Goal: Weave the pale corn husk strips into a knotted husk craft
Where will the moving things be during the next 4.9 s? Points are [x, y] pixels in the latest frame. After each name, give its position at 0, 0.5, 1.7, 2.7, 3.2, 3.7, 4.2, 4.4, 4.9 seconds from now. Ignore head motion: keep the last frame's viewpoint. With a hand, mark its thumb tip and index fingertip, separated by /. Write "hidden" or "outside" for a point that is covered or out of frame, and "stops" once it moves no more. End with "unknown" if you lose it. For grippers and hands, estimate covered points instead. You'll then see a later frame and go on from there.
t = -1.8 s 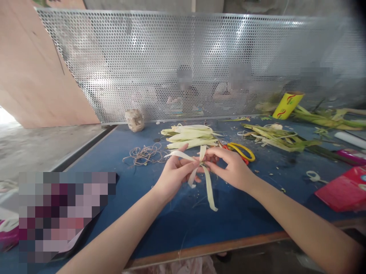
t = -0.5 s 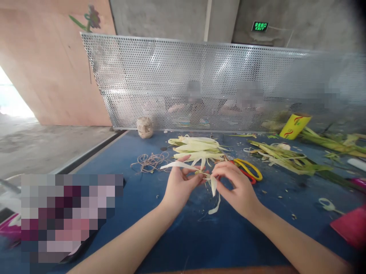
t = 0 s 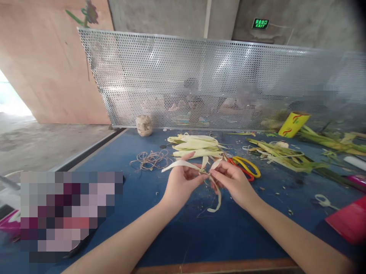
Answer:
left hand: [209, 176]/[196, 154] [209, 173]/[197, 155] [209, 175]/[200, 160] [214, 181]/[203, 162] [215, 183]/[204, 164] [215, 187]/[205, 163] [215, 184]/[204, 162] [215, 185]/[205, 163] [213, 180]/[202, 162]
right hand: [209, 171]/[212, 175] [208, 172]/[209, 178] [215, 179]/[209, 180] [214, 180]/[214, 182] [214, 182]/[213, 184] [208, 176]/[216, 186] [209, 174]/[213, 191] [207, 178]/[212, 192] [209, 173]/[208, 178]

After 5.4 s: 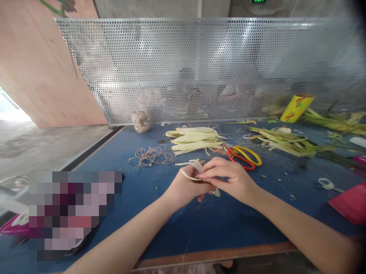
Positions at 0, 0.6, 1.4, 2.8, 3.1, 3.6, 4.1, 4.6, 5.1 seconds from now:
knotted pale corn husk strips: [198, 172] [209, 174] [210, 176] [209, 180] [210, 181] [207, 175] [208, 174] [205, 168] [204, 162]
left hand: [217, 188]/[211, 184] [210, 171]/[211, 173] [213, 178]/[213, 167] [210, 176]/[204, 157] [209, 177]/[204, 157] [204, 169]/[201, 155] [205, 167]/[201, 154] [198, 159]/[193, 147] [199, 158]/[193, 146]
right hand: [208, 179]/[198, 179] [215, 167]/[204, 167] [209, 170]/[206, 155] [217, 183]/[222, 187] [214, 184]/[220, 188] [210, 181]/[203, 173] [212, 172]/[206, 168] [213, 178]/[217, 181] [210, 175]/[216, 185]

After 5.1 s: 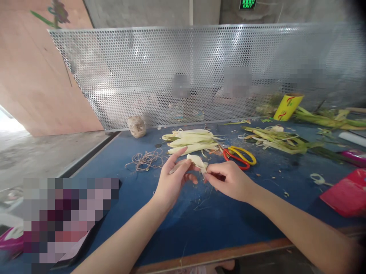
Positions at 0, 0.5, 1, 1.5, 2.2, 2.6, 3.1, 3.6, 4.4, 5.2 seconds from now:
knotted pale corn husk strips: [199, 164] [198, 162] [196, 163] [193, 161] [205, 173] [207, 175] [214, 180] [202, 169] [209, 171] [208, 166]
left hand: [193, 160]/[188, 149] [209, 173]/[192, 148] [204, 170]/[188, 147] [193, 159]/[180, 141] [208, 175]/[196, 151] [210, 179]/[195, 151] [219, 189]/[193, 151] [208, 173]/[182, 148] [208, 179]/[181, 144] [196, 177]/[189, 143]
right hand: [206, 177]/[212, 187] [207, 175]/[215, 184] [207, 182]/[214, 191] [213, 181]/[217, 194] [210, 176]/[201, 164] [209, 168]/[202, 170] [206, 165]/[208, 164] [206, 173]/[208, 171] [205, 174]/[199, 167] [207, 163]/[209, 166]

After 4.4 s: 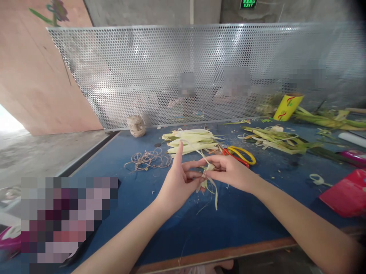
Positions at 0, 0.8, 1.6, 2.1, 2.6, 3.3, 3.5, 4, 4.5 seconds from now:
knotted pale corn husk strips: [208, 171] [207, 166] [201, 168] [201, 168] [201, 169] [198, 168] [198, 168] [196, 168] [196, 166]
left hand: [207, 179]/[180, 144] [195, 177]/[188, 143] [202, 171]/[189, 147] [207, 175]/[188, 143] [202, 167]/[185, 145] [201, 166]/[185, 148] [201, 166]/[186, 148] [205, 172]/[187, 147] [201, 167]/[184, 146]
right hand: [203, 174]/[198, 167] [206, 163]/[208, 166] [204, 166]/[201, 175] [206, 170]/[196, 171] [210, 169]/[213, 169] [200, 180]/[202, 177] [200, 179]/[202, 181] [201, 180]/[204, 185] [204, 180]/[208, 183]

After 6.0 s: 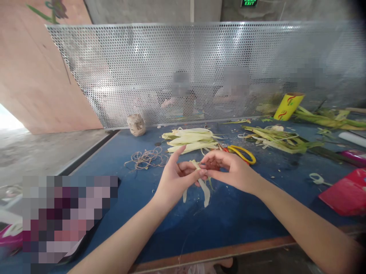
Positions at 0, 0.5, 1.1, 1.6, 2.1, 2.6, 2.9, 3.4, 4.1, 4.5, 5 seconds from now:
knotted pale corn husk strips: [200, 170] [199, 169] [203, 168] [206, 169] [206, 166] [203, 163] [205, 163] [205, 169] [205, 168] [209, 169] [205, 168]
left hand: [207, 172]/[186, 146] [204, 171]/[185, 144] [204, 173]/[185, 143] [200, 178]/[184, 139] [199, 176]/[185, 141] [199, 173]/[190, 147] [205, 178]/[193, 146] [207, 179]/[182, 145] [201, 172]/[190, 143] [204, 171]/[193, 149] [204, 172]/[194, 151]
right hand: [205, 172]/[202, 166] [209, 167]/[202, 169] [209, 171]/[209, 168] [201, 178]/[198, 176] [205, 171]/[209, 175] [206, 170]/[205, 168] [206, 164]/[207, 165] [203, 174]/[206, 173] [205, 170]/[205, 174] [207, 168]/[211, 172] [205, 170]/[205, 175]

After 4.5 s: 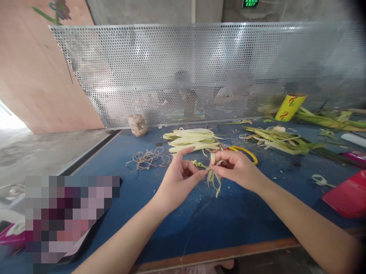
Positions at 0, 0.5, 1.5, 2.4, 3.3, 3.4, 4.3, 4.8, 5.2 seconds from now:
knotted pale corn husk strips: [212, 169] [207, 168] [206, 169] [206, 169] [200, 165] [200, 166] [203, 168] stops
left hand: [206, 171]/[195, 149] [206, 172]/[196, 151] [213, 178]/[197, 153] [215, 178]/[201, 155] [201, 162]/[192, 150] [199, 162]/[190, 149] [202, 168]/[182, 144] [193, 157]/[186, 147] [205, 169]/[187, 146]
right hand: [209, 169]/[213, 172] [208, 170]/[207, 175] [208, 168]/[202, 171] [206, 170]/[204, 175] [210, 168]/[210, 162] [208, 170]/[213, 167] [209, 174]/[214, 182] [211, 165]/[213, 168] [209, 172]/[218, 181]

